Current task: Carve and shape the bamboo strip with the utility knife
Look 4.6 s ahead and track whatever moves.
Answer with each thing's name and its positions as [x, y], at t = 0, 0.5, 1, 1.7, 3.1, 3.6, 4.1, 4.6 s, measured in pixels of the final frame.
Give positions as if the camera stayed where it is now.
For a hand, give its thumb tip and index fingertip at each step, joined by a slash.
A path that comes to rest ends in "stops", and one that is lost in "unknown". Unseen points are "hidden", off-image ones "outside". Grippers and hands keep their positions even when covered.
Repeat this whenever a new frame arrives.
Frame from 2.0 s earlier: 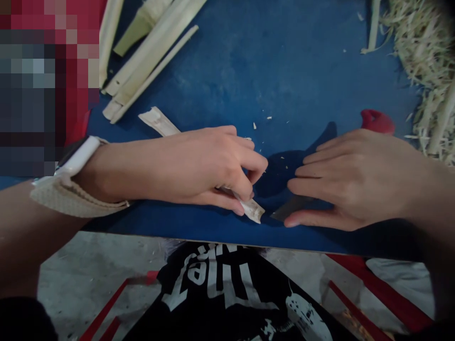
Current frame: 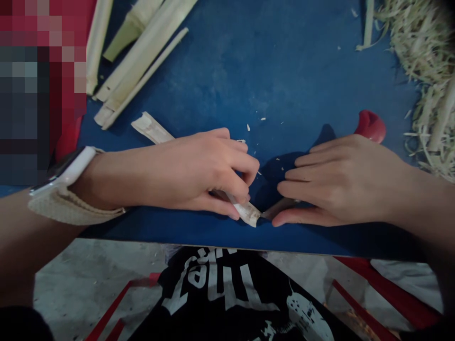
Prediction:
red-handled utility knife: [324, 169] [328, 168] [329, 167] [331, 168] [331, 169] [334, 170] [330, 166] [331, 168]
right hand: [271, 215]/[300, 199] [270, 215]/[302, 203] [268, 214]/[303, 202] [267, 216]/[308, 203] [272, 219]/[307, 196] [272, 215]/[307, 199] [270, 205]/[306, 193] [272, 215]/[308, 197]

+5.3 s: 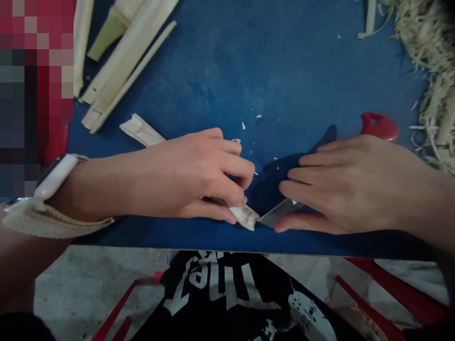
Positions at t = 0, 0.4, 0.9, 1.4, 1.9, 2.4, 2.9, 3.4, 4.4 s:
red-handled utility knife: [328, 170] [336, 171] [346, 171] [331, 161] [331, 156] [348, 161] [341, 163] [337, 160] [326, 158]
right hand: [268, 219]/[305, 200] [267, 215]/[305, 204] [268, 214]/[311, 203] [261, 213]/[303, 192] [266, 202]/[307, 187] [267, 218]/[318, 200] [267, 218]/[315, 200] [264, 214]/[310, 194] [261, 205]/[303, 188]

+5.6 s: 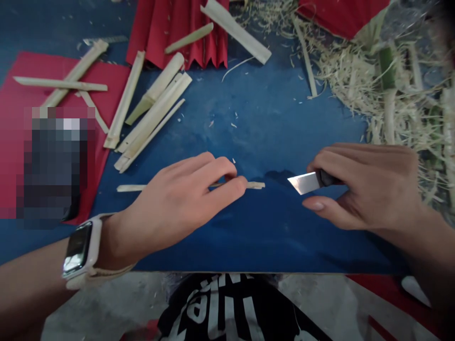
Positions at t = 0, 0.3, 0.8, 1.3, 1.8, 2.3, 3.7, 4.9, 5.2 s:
split bamboo strip: [191, 187] [188, 195] [188, 190] [191, 194] [192, 197] [256, 227] [252, 183] [213, 200] [211, 199]
red-handled utility knife: [345, 176] [350, 172] [320, 183] [319, 191] [304, 199] [329, 187] [311, 214] [307, 177] [310, 178]
left hand: [225, 183]/[238, 188] [221, 186]/[239, 190] [226, 182]/[229, 192] [241, 199]/[238, 200] [237, 198]/[237, 204] [222, 242]/[234, 260] [226, 191]/[229, 215] [227, 193]/[233, 201] [234, 199]/[242, 201]
right hand: [295, 184]/[317, 187] [312, 176]/[305, 179] [293, 179]/[283, 181] [288, 188]/[273, 184] [289, 191]/[262, 188] [297, 174]/[281, 170] [279, 207]/[267, 208] [294, 178]/[272, 172] [302, 166]/[282, 174]

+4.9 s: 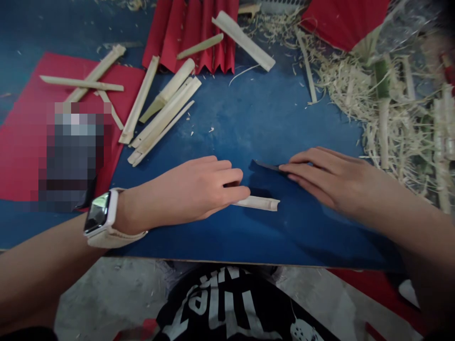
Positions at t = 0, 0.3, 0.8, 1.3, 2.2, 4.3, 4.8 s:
split bamboo strip: [217, 196] [215, 195] [213, 200] [201, 201] [199, 196] stops
red-handled utility knife: [306, 176] [309, 177] [316, 184] [305, 198] [306, 195] [302, 197] [300, 198]
left hand: [231, 190]/[236, 198] [237, 195]/[244, 198] [242, 205]/[249, 204] [243, 198]/[250, 203] [247, 198]/[247, 191] [238, 196]/[260, 191] [238, 198]/[257, 192]
right hand: [294, 177]/[273, 171] [301, 165]/[283, 173] [306, 183]/[283, 185] [300, 193]/[260, 187] [306, 188]/[267, 179] [294, 196]/[267, 189] unknown

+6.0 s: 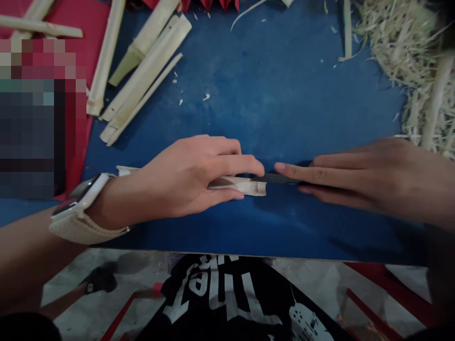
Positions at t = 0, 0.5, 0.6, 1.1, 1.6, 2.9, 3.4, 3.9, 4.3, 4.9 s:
left hand: [237, 182]/[258, 176] [244, 178]/[259, 178] [243, 179]/[258, 177] [240, 186]/[257, 177] [239, 183]/[256, 176] [243, 190]/[265, 173] [241, 186]/[256, 180] stops
right hand: [315, 188]/[280, 167] [304, 182]/[268, 166] [304, 183]/[267, 168] [303, 182]/[265, 168] [307, 181]/[266, 168] [301, 181]/[261, 171] [298, 183]/[260, 171] [298, 182]/[253, 167] [299, 187]/[254, 174] [302, 182]/[259, 173]

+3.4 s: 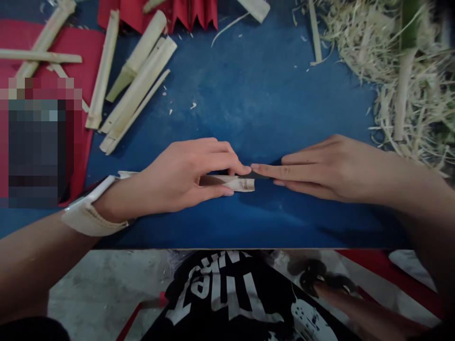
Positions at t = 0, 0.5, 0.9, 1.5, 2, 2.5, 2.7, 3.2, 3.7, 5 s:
left hand: [231, 185]/[245, 178] [230, 186]/[244, 179] [233, 183]/[250, 173] [230, 183]/[254, 170] [231, 182]/[250, 169] [238, 184]/[250, 172] [234, 183]/[251, 175] [234, 183]/[250, 175] [233, 183]/[247, 177] [234, 184]/[257, 174]
right hand: [283, 178]/[246, 169] [281, 177]/[240, 166] [282, 181]/[242, 172] [284, 177]/[248, 171] [280, 176]/[247, 171] [281, 179]/[245, 173] [281, 179]/[246, 171] [277, 182]/[241, 172] [273, 186]/[245, 173] [291, 180]/[254, 167]

